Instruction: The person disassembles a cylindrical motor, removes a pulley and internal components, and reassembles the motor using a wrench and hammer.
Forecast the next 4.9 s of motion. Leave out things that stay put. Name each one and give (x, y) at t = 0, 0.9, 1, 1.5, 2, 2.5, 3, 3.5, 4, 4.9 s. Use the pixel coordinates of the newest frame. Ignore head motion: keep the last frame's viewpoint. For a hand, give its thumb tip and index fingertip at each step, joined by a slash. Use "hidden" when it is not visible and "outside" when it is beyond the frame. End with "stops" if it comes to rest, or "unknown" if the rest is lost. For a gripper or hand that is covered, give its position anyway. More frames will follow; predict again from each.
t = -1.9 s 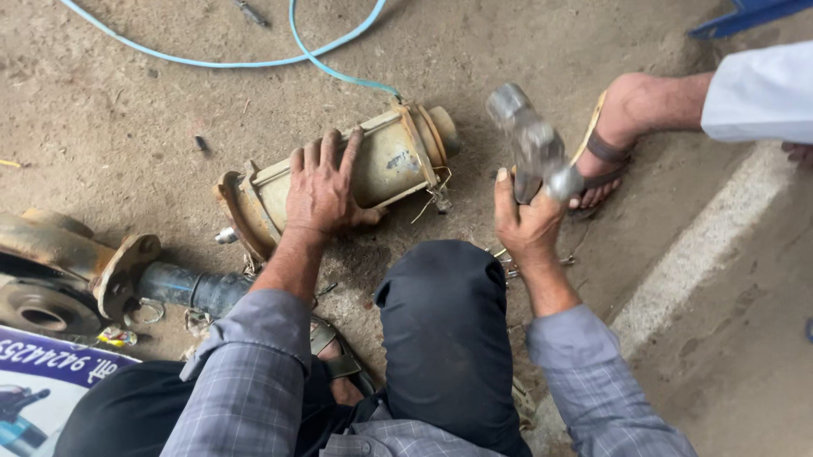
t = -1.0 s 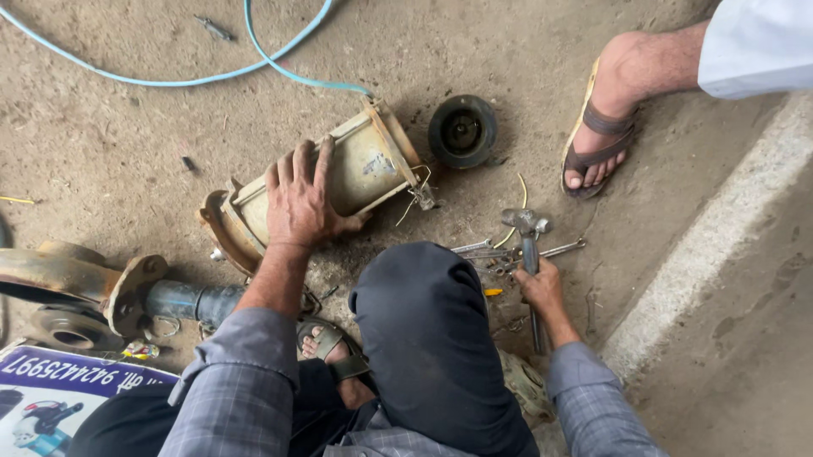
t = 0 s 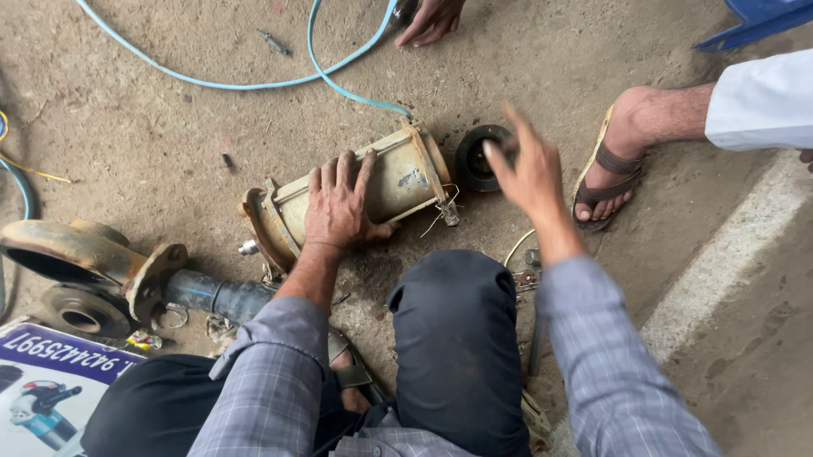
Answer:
small shiny metal button: hidden hidden hidden hidden hidden hidden hidden (485, 102) (470, 85) (477, 115)
right hand: (488, 147)/(509, 105) (493, 162)/(495, 150) (488, 164)/(486, 154) (492, 166)/(495, 154) (492, 160)/(488, 161) (490, 162)/(484, 161) (487, 171)/(490, 162) (496, 108)/(492, 103) (469, 91)/(474, 59) (492, 163)/(506, 161)

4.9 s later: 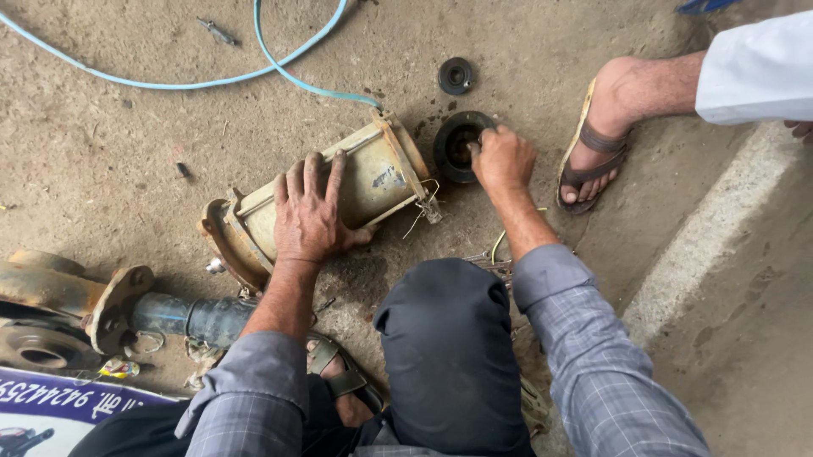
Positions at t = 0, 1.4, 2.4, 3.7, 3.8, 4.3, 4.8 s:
small dark washer: hidden (490, 73) hidden hidden hidden (511, 177) (528, 190)
left hand: (371, 239)/(339, 151) (374, 239)/(339, 149) (379, 229)/(345, 145) (373, 232)/(338, 146) (372, 232)/(337, 145) (369, 238)/(335, 148) (367, 225)/(322, 135)
right hand: (471, 146)/(485, 143) (483, 75)/(480, 62) (400, 145)/(379, 119) (391, 153)/(383, 106) (417, 150)/(417, 111) (500, 172)/(506, 165) (514, 181)/(518, 177)

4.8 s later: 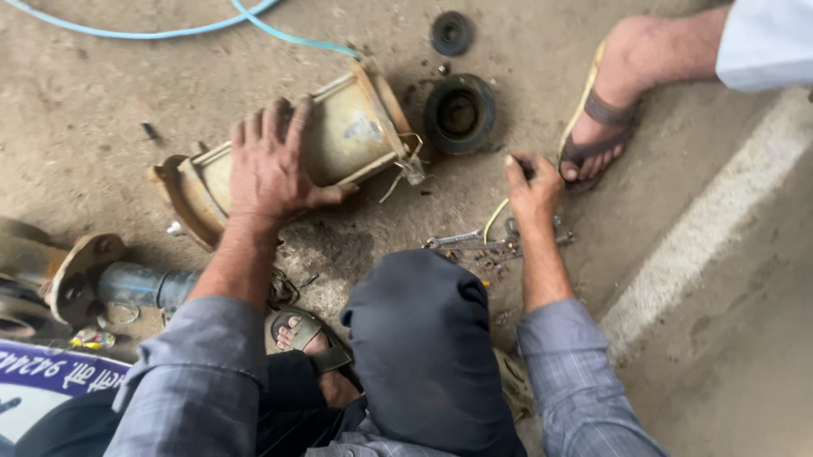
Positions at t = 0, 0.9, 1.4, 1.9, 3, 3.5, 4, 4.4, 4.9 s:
beige cylindrical motor: (290, 152) (16, 283) outside stops
small dark washer: (525, 166) outside hidden hidden (77, 382) (205, 308) (240, 309) (229, 304) (232, 289)
brass impeller disc: (19, 311) (19, 311) (19, 311) (19, 311) (139, 310) (267, 266) (322, 255) (318, 244) (308, 238)
left hand: (349, 198)/(301, 97) (366, 158)/(321, 89) (318, 138)/(300, 83) (44, 310)/(116, 298) (16, 347)/(76, 285) (151, 295)/(211, 239) (201, 289)/(251, 233) (189, 280)/(250, 221) (183, 259)/(238, 204)
right hand: (511, 156)/(515, 152) outside unknown

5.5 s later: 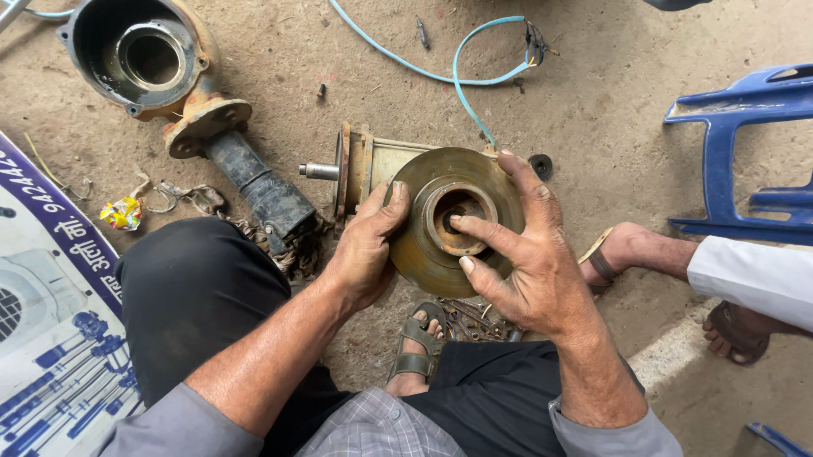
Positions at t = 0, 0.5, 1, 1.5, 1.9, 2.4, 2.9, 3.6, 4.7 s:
small dark washer: (453, 222) (454, 217) (456, 212) (451, 206) (440, 194) (442, 188) (614, 137) (558, 106) (635, 125)
brass impeller disc: (457, 222) (457, 217) (457, 212) (452, 206) (440, 196) (431, 192) (425, 201) (421, 177) (110, 164)
left hand: (395, 185)/(426, 172) (396, 179)/(425, 169) (406, 179)/(428, 169) (401, 185)/(420, 169) (392, 170)/(408, 167) (383, 169)/(396, 150) (376, 178)/(392, 152) (372, 160)/(382, 134) (73, 173)/(94, 157)
right hand: (469, 267)/(459, 222) (471, 260)/(474, 206) (475, 225)/(473, 201) (476, 215)/(462, 190) (459, 203)/(451, 179) (431, 210)/(440, 184) (622, 141)/(631, 139) (565, 128)/(583, 103) (647, 136)/(645, 130)

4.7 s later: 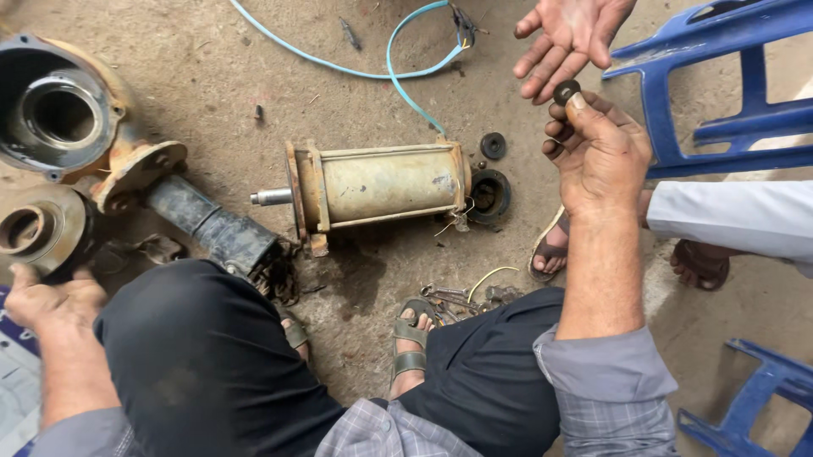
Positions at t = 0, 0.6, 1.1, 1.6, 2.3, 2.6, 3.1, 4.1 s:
beige cylindrical motor: (379, 185) (379, 185) (379, 185) (374, 183) (329, 186) (356, 185) (365, 193) (373, 192)
black round end cap: (488, 196) (488, 196) (488, 196) (463, 203) (520, 224) stops
small dark washer: (567, 93) (560, 68) hidden hidden hidden hidden hidden hidden
brass impeller disc: (41, 234) (69, 248) stops
rusty pump casing with pipe: (132, 169) (132, 169) (132, 169) (132, 169) (132, 169) (132, 169) (132, 169) (95, 194)
left hand: (3, 250)/(23, 227) outside (337, 213)/(328, 151) (366, 230)/(354, 141) (241, 159)/(207, 173) (251, 168)/(229, 194) (266, 176)/(240, 195) (179, 264)/(109, 268)
right hand: (580, 101)/(577, 95) (582, 80)/(590, 84) (549, 185)/(552, 182) (473, 214)/(480, 217) (463, 176)/(450, 175) (401, 143)/(422, 129) (412, 150)/(421, 128) (429, 147)/(421, 134)

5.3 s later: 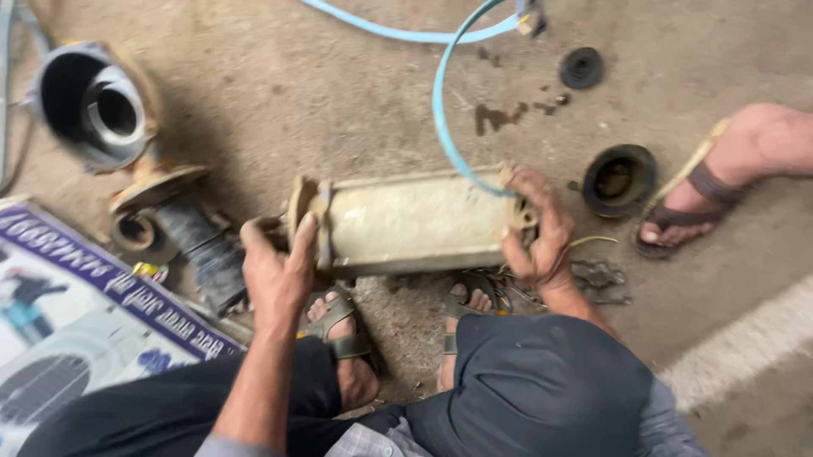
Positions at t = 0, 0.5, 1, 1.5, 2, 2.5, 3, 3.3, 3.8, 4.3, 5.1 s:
beige cylindrical motor: (413, 223) (419, 264) (429, 255) (390, 201) (393, 203) (391, 198) (392, 204) (395, 197) (397, 195) (339, 209) (359, 200)
small shiny metal button: (563, 99) (563, 99) (563, 99) (563, 99) (565, 65) (574, 14) (553, 114) (553, 114) hidden hidden hidden
left hand: (307, 226)/(278, 233) (320, 263)/(309, 271) (319, 246)/(308, 244) (273, 201)/(276, 227) (277, 206)/(280, 230) (277, 204)/(280, 225) (285, 210)/(269, 217) (294, 201)/(278, 210) (290, 194)/(274, 204) (254, 210)/(236, 217) (280, 211)/(265, 204)
right hand: (514, 230)/(518, 181) (541, 239)/(531, 201) (521, 195)/(497, 202) (520, 111)/(532, 113) (565, 69)/(574, 49) (567, 38)/(599, 13) (512, 116)/(496, 120) (495, 99)/(464, 120) (501, 102)/(478, 129) (428, 107)/(423, 151) (455, 95)/(442, 120)

